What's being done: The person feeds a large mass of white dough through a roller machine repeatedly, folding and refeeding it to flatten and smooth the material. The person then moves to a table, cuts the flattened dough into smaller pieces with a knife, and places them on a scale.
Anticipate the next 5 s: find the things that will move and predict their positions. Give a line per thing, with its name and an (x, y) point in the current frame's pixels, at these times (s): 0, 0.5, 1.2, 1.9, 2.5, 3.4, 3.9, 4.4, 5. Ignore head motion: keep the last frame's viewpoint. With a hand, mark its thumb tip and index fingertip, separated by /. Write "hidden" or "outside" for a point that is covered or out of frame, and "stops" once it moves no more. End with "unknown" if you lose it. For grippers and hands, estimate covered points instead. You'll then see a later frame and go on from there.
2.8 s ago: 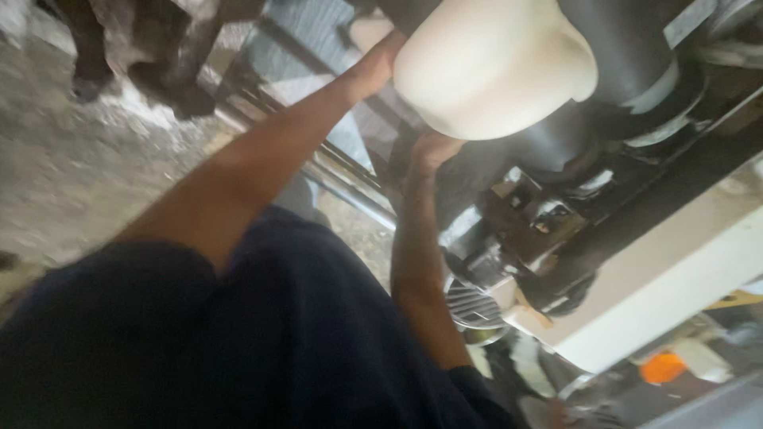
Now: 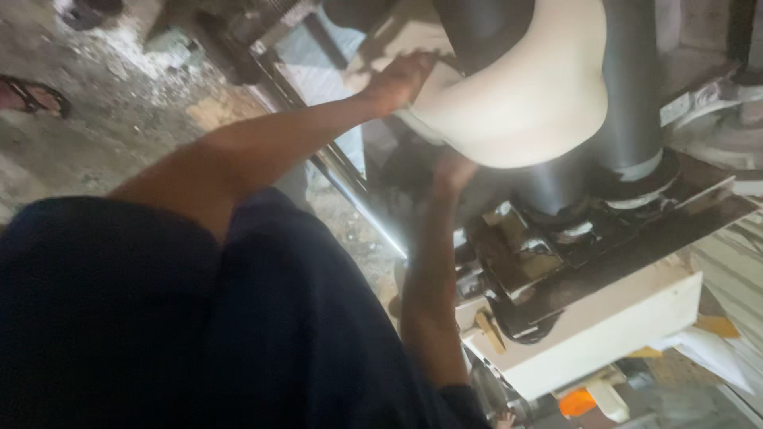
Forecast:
large mass of white dough: (515, 101) (516, 98) (520, 117) (484, 128) (491, 108) (399, 98) (443, 108) (508, 77) (498, 90)
left hand: (428, 67)/(431, 52) (436, 75)/(441, 76) (446, 88)/(451, 86) (407, 163)/(418, 145) (439, 113)/(440, 53) (423, 77)/(423, 66) (447, 172)/(460, 154) outside (508, 51)/(507, 54)
right hand: (465, 131)/(474, 120) (458, 106)/(464, 94) (456, 117)/(457, 104) (435, 185)/(441, 171) (469, 154)/(478, 127) (439, 86)/(459, 73) (432, 185)/(456, 179) (623, 55)/(691, 90) (490, 129)/(491, 124)

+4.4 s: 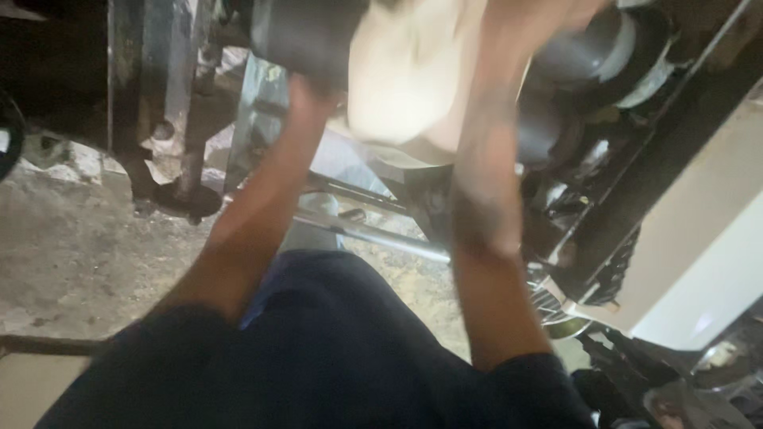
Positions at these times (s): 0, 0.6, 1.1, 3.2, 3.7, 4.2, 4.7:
large mass of white dough: (408, 77) (438, 73) (445, 76) (432, 3) (368, 98) (363, 121) (356, 126)
left hand: (317, 54)/(334, 40) (418, 39)/(427, 37) (402, 50)/(412, 50) (335, 36)/(356, 35) (351, 112)/(354, 106) (320, 166)/(318, 167) (332, 145)/(310, 118)
right hand: (470, 3)/outside (454, 110)/(455, 102) (438, 93)/(432, 86) (410, 37)/outside (374, 201)/(416, 175) (357, 195)/(358, 189) (394, 191)/(385, 168)

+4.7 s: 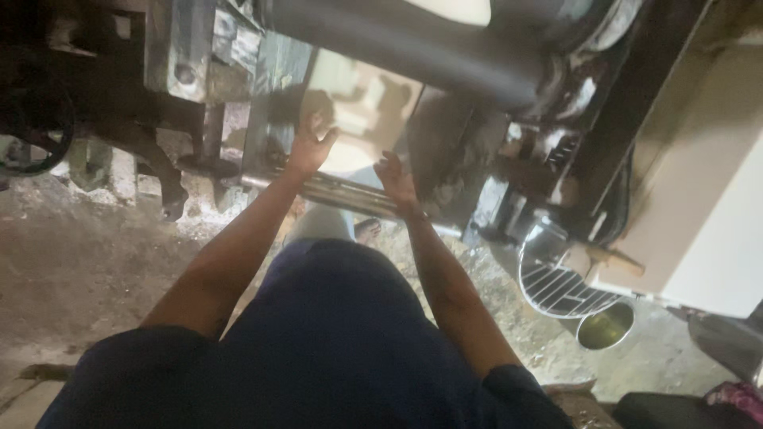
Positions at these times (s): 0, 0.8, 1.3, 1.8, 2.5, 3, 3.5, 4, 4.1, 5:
large mass of white dough: (358, 113) (363, 114) (351, 104) (397, 57) (409, 54) (398, 62) (420, 64) (418, 77) (421, 78) (406, 88)
left hand: (336, 131)/(316, 111) (372, 41)/(356, 27) (398, 129)/(398, 122) (330, 30)/(345, 31) (360, 27)/(363, 27) (328, 33)/(341, 36) (363, 31)/(373, 33) (360, 40)/(368, 42) (358, 40)/(366, 42) (368, 48)/(375, 45)
right hand: (398, 171)/(388, 153) (402, 77)/(408, 68) (380, 152)/(425, 127) unknown

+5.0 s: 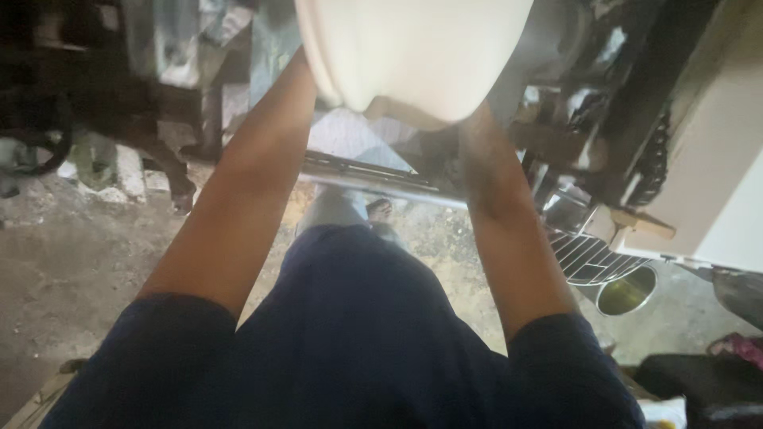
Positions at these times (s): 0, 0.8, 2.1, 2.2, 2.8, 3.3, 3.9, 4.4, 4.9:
large mass of white dough: (411, 57) (406, 78) (474, 6) (471, 3) outside outside outside (451, 27) (444, 39)
right hand: (428, 48)/(432, 43) (464, 77)/(482, 58) (444, 67)/(456, 44) (448, 61)/(461, 38) (439, 56)/(458, 34) (436, 54)/(449, 34) (441, 44)/(451, 27) (436, 48)/(441, 35) (441, 48)/(439, 37)

